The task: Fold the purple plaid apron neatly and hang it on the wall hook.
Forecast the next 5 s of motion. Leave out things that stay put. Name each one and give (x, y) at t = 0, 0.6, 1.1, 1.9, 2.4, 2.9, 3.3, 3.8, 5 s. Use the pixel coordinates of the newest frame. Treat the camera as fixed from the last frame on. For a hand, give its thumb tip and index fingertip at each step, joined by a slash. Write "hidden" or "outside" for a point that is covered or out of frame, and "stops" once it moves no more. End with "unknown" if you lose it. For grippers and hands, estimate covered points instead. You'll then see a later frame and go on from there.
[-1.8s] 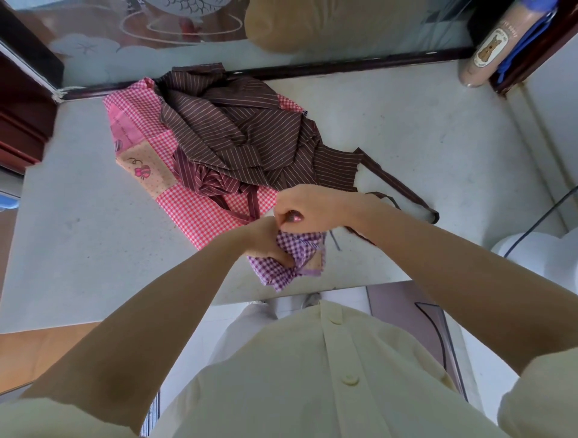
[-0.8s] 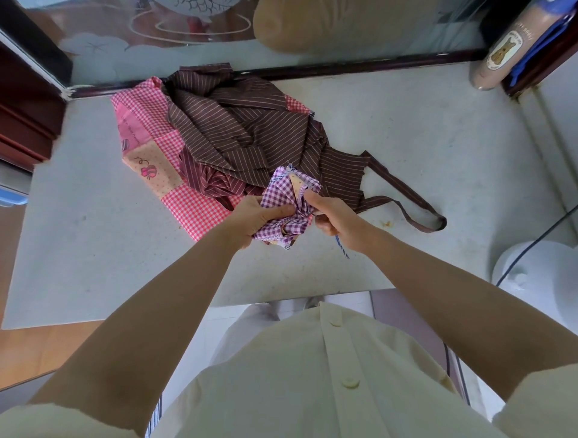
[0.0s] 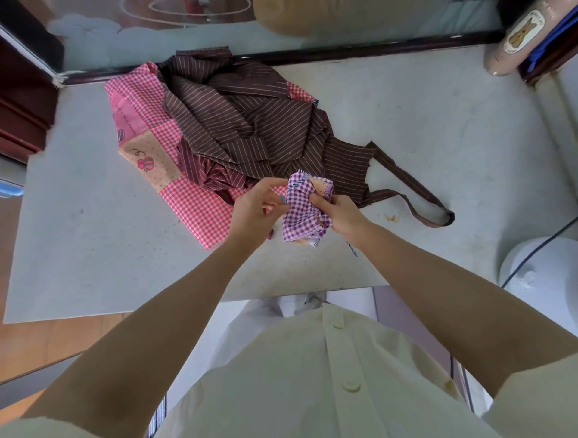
purple plaid apron: (305, 209) (305, 223) (315, 221) (309, 227) (308, 228) (309, 224) stops
left hand: (288, 206)/(286, 185) (304, 219)/(303, 207) (313, 218)/(308, 208) (309, 223)/(299, 205) (313, 221)/(303, 210) (311, 219)/(308, 219) (309, 218)/(305, 224) (309, 216)/(309, 215) (306, 223)/(311, 219)
right hand: (309, 196)/(310, 206) (306, 213)/(303, 215) (323, 218)/(328, 218) (305, 221)/(308, 216) (303, 211)/(305, 198) (317, 220)/(318, 216) (307, 223)/(313, 220) (313, 219)/(313, 214) (309, 216)/(322, 220)

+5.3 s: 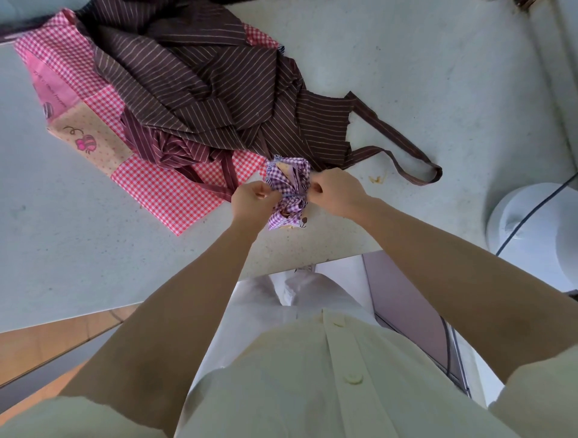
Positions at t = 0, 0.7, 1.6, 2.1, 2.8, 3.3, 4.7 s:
purple plaid apron: (288, 193) (295, 195) (292, 205) (295, 202) (294, 201) (297, 203) (272, 182)
left hand: (279, 194)/(277, 199) (289, 188)/(288, 189) (293, 197)/(294, 195) (292, 195)/(290, 203) (294, 199)/(295, 193) (290, 201)/(293, 194) (275, 157)/(263, 175)
right hand: (309, 190)/(316, 195) (300, 191)/(306, 196) (291, 196)/(296, 193) (305, 200)/(306, 191) (298, 201)/(302, 197) (293, 192)/(305, 210) (281, 193)/(284, 196)

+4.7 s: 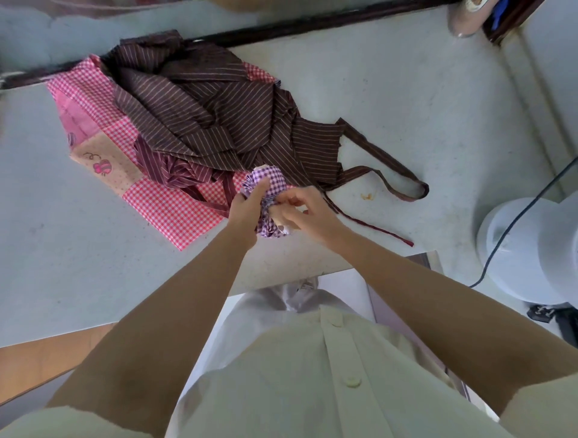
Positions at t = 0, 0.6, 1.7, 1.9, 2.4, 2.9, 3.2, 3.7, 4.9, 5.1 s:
purple plaid apron: (268, 199) (280, 156) (417, 55) outside outside hidden hidden hidden hidden hidden
left hand: (270, 176)/(260, 193) (270, 132)/(269, 147) (429, 9)/(404, 23) outside outside outside unknown
right hand: (276, 208)/(279, 211) (272, 170)/(291, 158) (420, 63)/(433, 61) outside outside unknown

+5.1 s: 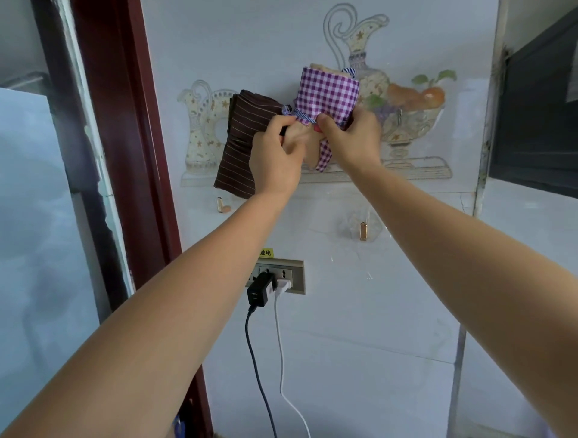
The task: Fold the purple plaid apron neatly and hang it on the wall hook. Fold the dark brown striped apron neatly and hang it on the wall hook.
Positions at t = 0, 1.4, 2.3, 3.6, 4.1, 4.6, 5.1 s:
purple plaid apron: (322, 113) (326, 145) hidden hidden hidden hidden hidden
left hand: (303, 136)/(295, 119) (244, 252)/(251, 251) unknown
right hand: (320, 117)/(329, 125) (257, 269)/(254, 281) unknown

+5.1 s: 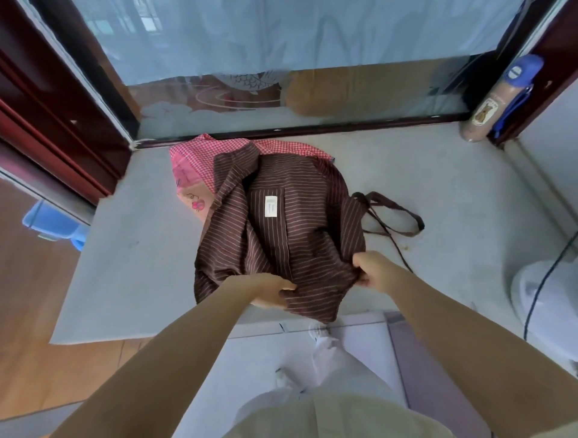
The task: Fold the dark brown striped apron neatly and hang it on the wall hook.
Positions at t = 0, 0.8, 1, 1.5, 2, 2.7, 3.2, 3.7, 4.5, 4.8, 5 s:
dark brown striped apron: (280, 235) (293, 216) (294, 216) (296, 247) (252, 412) outside outside outside outside (349, 435) outside
left hand: (288, 302)/(297, 283) (344, 211)/(346, 201) (354, 220)/(348, 199) (309, 227)/(305, 234) outside (239, 422)/(234, 428) (220, 396)/(222, 408) outside outside/(266, 426) (260, 408)/(262, 408) outside
right hand: (356, 266)/(351, 262) (383, 264)/(376, 263) (390, 265)/(380, 263) (380, 260)/(372, 252) (336, 437)/(329, 432) (353, 368)/(346, 366) (380, 328)/(384, 338) (391, 409)/(388, 410) (398, 411)/(385, 391) (398, 347)/(396, 338) (398, 383)/(392, 373)

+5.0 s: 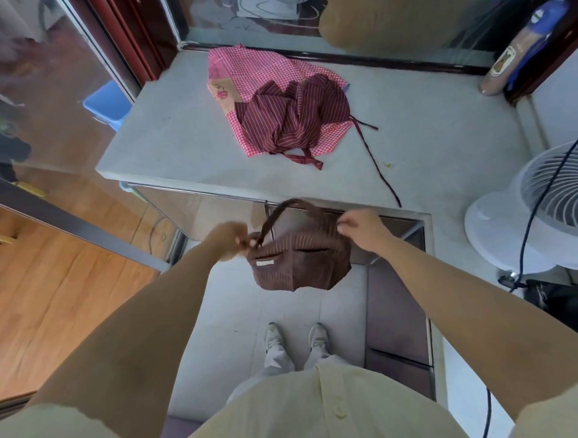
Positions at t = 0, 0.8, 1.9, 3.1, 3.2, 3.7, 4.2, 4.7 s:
dark brown striped apron: (298, 257) (298, 277) (286, 290) (288, 244) (285, 244) (267, 243) (246, 235) (243, 226)
left hand: (244, 246)/(244, 243) (228, 225)/(234, 236) (246, 244)/(248, 236) (252, 197)/(251, 199) (260, 196)/(261, 177) (260, 185)/(270, 188) (240, 179)/(248, 178) (233, 170)/(239, 169)
right hand: (338, 227)/(338, 225) (330, 240)/(327, 240) (303, 272)/(296, 271) (300, 205)/(306, 211) (298, 203)/(303, 207) (272, 221)/(285, 204) (256, 230)/(255, 229) (247, 228)/(251, 218)

